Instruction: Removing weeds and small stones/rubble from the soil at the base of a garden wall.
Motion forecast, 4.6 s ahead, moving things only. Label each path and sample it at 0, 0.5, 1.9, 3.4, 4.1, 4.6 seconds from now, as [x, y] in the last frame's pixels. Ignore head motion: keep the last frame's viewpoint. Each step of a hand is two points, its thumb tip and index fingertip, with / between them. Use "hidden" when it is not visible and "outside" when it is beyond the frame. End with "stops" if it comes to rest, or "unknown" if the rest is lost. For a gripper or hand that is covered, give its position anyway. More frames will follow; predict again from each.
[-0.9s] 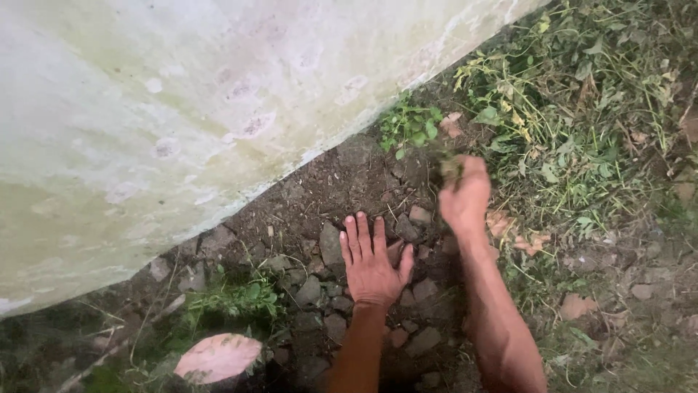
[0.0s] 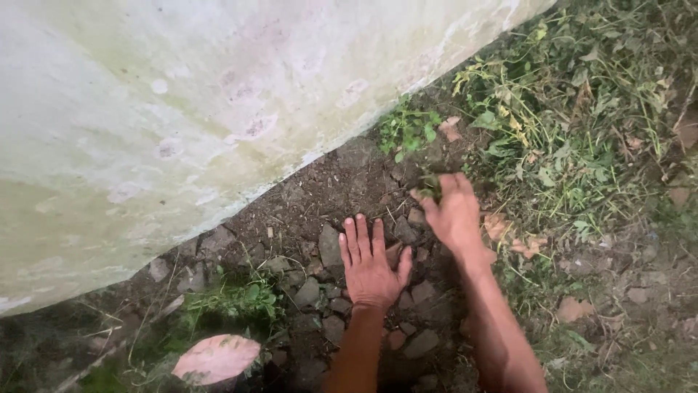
small clump of green weeds: [430, 187] [437, 191] [380, 202] hidden hidden hidden
left hand: [406, 247]/[374, 218] [406, 246]/[374, 218] [344, 233]/[349, 226] [269, 279]/[271, 281] [418, 261]/[385, 234] [414, 257]/[384, 232]
right hand: [424, 191]/[433, 195] [446, 197]/[438, 190] [382, 219]/[376, 200] [344, 267]/[344, 248] [438, 259]/[449, 243] [433, 246]/[435, 240]

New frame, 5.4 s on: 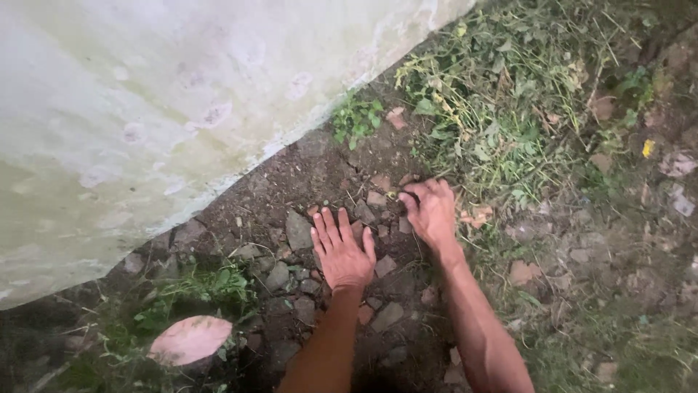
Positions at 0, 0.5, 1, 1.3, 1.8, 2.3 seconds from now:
right hand: [404, 196]/[408, 189] [435, 155]/[431, 160] [413, 151]/[420, 148] [394, 146]/[402, 145] [374, 135]/[374, 130] [378, 139]/[377, 133]

